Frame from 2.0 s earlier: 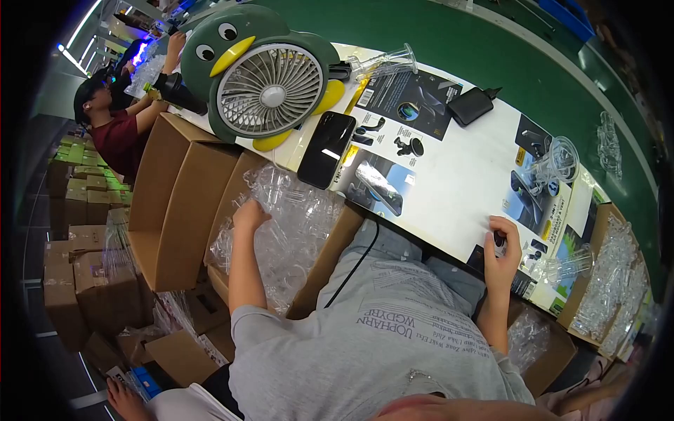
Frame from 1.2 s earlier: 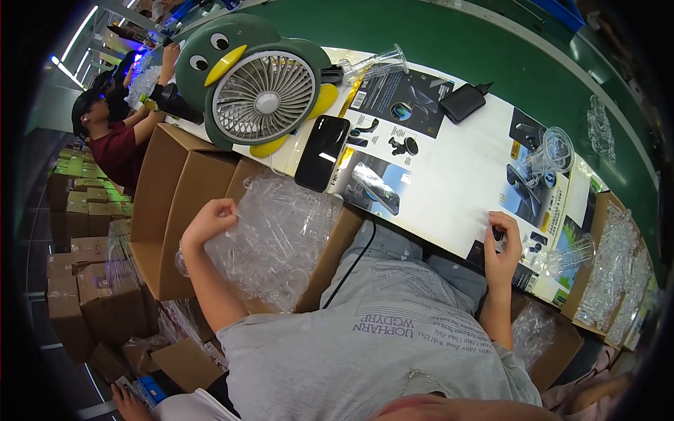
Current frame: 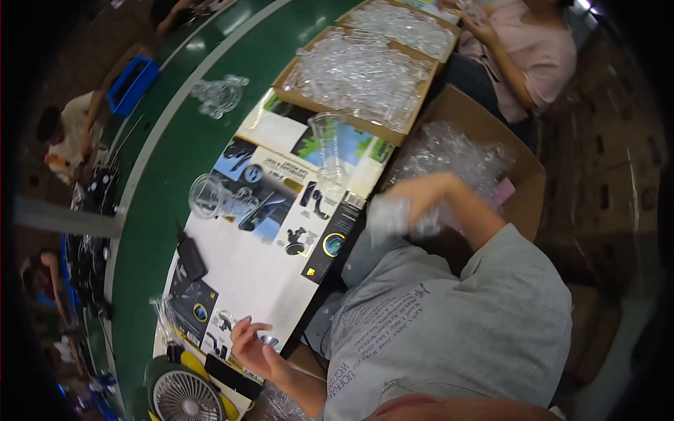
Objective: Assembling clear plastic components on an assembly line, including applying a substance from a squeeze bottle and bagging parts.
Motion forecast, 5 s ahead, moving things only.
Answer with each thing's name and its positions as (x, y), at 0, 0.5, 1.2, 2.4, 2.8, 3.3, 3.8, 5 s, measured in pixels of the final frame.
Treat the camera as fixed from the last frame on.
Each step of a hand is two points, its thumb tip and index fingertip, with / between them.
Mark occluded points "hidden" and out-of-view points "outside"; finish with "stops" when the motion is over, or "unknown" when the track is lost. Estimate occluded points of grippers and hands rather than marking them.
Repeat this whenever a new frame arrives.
crumpled clear plastic bag: (390, 218) (443, 146) hidden hidden hidden hidden hidden hidden
clear plastic flared tube: (218, 199) (218, 199) (218, 199) (218, 199) (224, 196) (223, 198) (230, 194) (199, 120)
clear plastic body with side tubes: (219, 96) (219, 96) (219, 96) (219, 96) (219, 96) (219, 96) (219, 96) (184, 142)
left hand: (266, 346)/(247, 331) (262, 343)/(249, 330) (284, 331)/(273, 321) (246, 226)/(211, 212) (253, 215)/(211, 203) (249, 214)/(205, 203) (258, 207)/(233, 191) (245, 200)/(228, 195)
right hand: (410, 230)/(383, 218) (435, 164)/(443, 134) (421, 218)/(419, 216) (450, 176)/(439, 162) (431, 208)/(421, 212) (406, 226)/(405, 228) (439, 190)/(439, 188) (193, 127)/(194, 132)

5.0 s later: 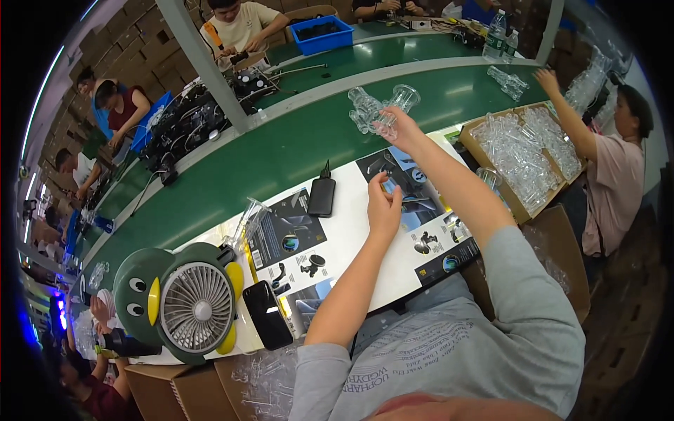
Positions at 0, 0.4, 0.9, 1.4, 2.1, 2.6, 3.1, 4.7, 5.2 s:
clear plastic flared tube: (399, 106) (391, 103) (391, 144) (383, 174) (365, 185) (364, 203) (367, 194) (361, 226) (360, 227)
clear plastic body with side tubes: (369, 112) (362, 111) (316, 151) (253, 193) (246, 196) (275, 192) (248, 199) (265, 232) (266, 231)
left hand: (396, 189)/(384, 175) (394, 188)/(386, 177) (316, 170)/(309, 160) (243, 192)/(249, 179) (231, 202)/(238, 184) (264, 183)/(267, 175) (225, 204)/(237, 184) (222, 223)/(244, 180) (223, 222)/(245, 180)
right hand: (386, 107)/(381, 111) (377, 97)/(369, 102) (386, 161)/(363, 160) (370, 215)/(356, 193) (369, 221)/(364, 197) (365, 224)/(360, 219) (371, 214)/(362, 211) (357, 244)/(351, 254) (358, 244)/(351, 253)

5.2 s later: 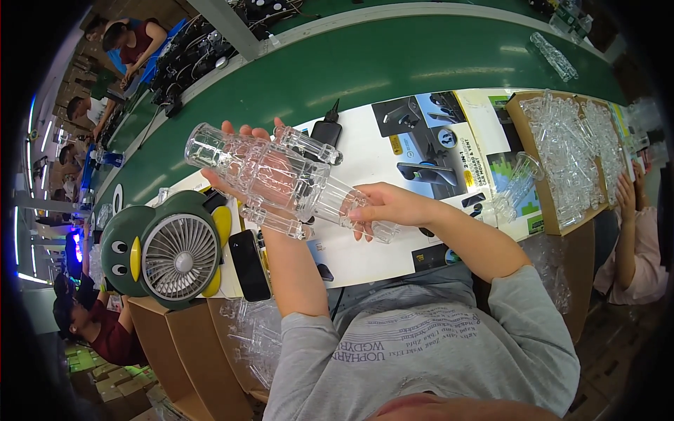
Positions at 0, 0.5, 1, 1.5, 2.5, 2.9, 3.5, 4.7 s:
clear plastic flared tube: (345, 205) (345, 207) (346, 204) (353, 199) (356, 202) (356, 209) (357, 208) (360, 197)
clear plastic body with side tubes: (260, 174) (258, 175) (260, 173) (274, 161) (277, 169) (279, 173) (281, 168) (269, 183)
left hand: (200, 175)/(226, 126) (198, 178)/(223, 127) (202, 177)/(228, 127) (215, 155)/(250, 118) (223, 151)/(237, 125) (225, 157)/(240, 126) (232, 147)/(249, 124) (200, 203)/(211, 141)
right hand: (349, 214)/(343, 219) (351, 218)/(344, 221) (353, 216)/(342, 214) (353, 221)/(346, 185) (357, 223)/(348, 150) (359, 230)/(333, 167) (357, 229)/(338, 157) (359, 216)/(346, 170)

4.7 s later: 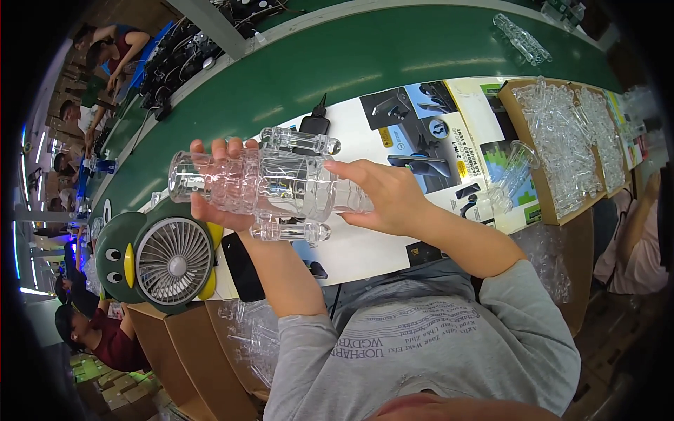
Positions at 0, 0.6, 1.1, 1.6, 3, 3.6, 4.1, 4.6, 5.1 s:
clear plastic flared tube: (350, 193) (343, 201) (343, 211) (341, 209) (349, 198) (348, 206) (381, 284) (396, 287) (409, 243)
clear plastic body with side tubes: (255, 183) (253, 184) (251, 191) (252, 193) (260, 183) (255, 183) (268, 317) (296, 319) (329, 261)
left hand: (186, 207)/(195, 143) (186, 184)/(202, 142) (179, 198)/(197, 145) (177, 201)/(197, 145) (186, 194)/(202, 141) (208, 164)/(223, 131) (260, 325)/(179, 240) (282, 343)/(213, 237) (370, 255)/(237, 147)
right hand: (350, 212)/(333, 166) (344, 226)/(324, 159) (351, 235)/(321, 170) (352, 234)/(322, 170) (350, 223)/(327, 158) (349, 227)/(333, 147) (346, 257)/(321, 232) (348, 265)/(324, 244) (338, 234)/(326, 182)

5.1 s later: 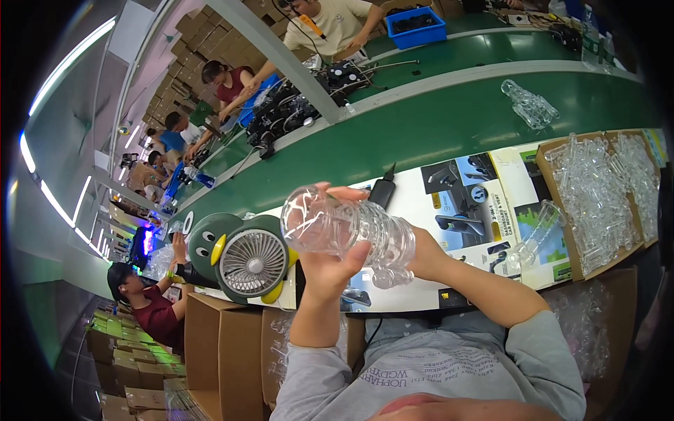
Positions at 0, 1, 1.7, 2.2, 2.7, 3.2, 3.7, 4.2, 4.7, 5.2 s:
clear plastic flared tube: (400, 245) (320, 161) (290, 169) stops
clear plastic body with side tubes: (345, 229) (362, 141) (322, 158) stops
clear plastic flared tube: hidden hidden (327, 195) (345, 182) (348, 193) (379, 201) (382, 207) stops
black squeeze bottle: (381, 193) (381, 193) (381, 193) (380, 197) (413, 173) (460, 173) (449, 185) (447, 186) (448, 183) (451, 181)
left hand: (374, 245)/(319, 180) (369, 155)/(368, 132) (333, 203)/(315, 175) (338, 202)/(319, 176) (351, 213)/(330, 194) (390, 203)/(373, 187) stops
right hand: (383, 265)/(381, 226) (390, 246)/(380, 232) (384, 228)/(381, 218) (385, 192)/(377, 187) (409, 186)/(408, 158) (451, 171)/(450, 156) (437, 189)/(439, 169) (435, 189)/(437, 169) (437, 186)/(438, 167) (440, 182)/(441, 164)

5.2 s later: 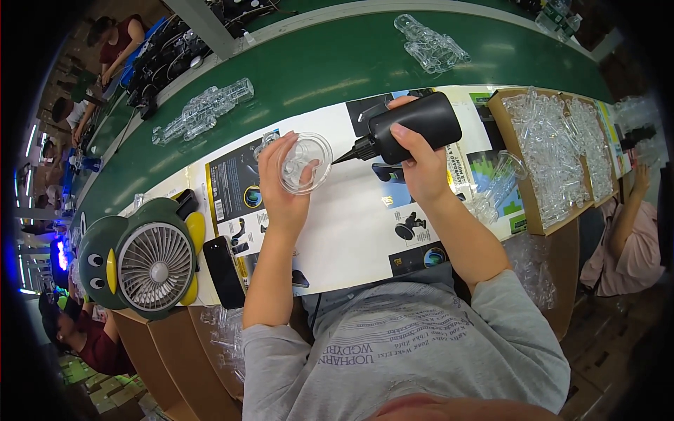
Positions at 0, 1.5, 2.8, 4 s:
clear plastic flared tube: (303, 163) (300, 167) (306, 197) (314, 234)
black squeeze bottle: (412, 128) (402, 125) (404, 126) (400, 136)
left hand: (313, 162)/(295, 139) (298, 180)/(287, 145) (293, 200)/(306, 170) (308, 217)/(332, 213)
right hand: (396, 129)/(396, 104) (391, 126)/(380, 109) (392, 126)/(380, 110) (388, 144)/(374, 119)

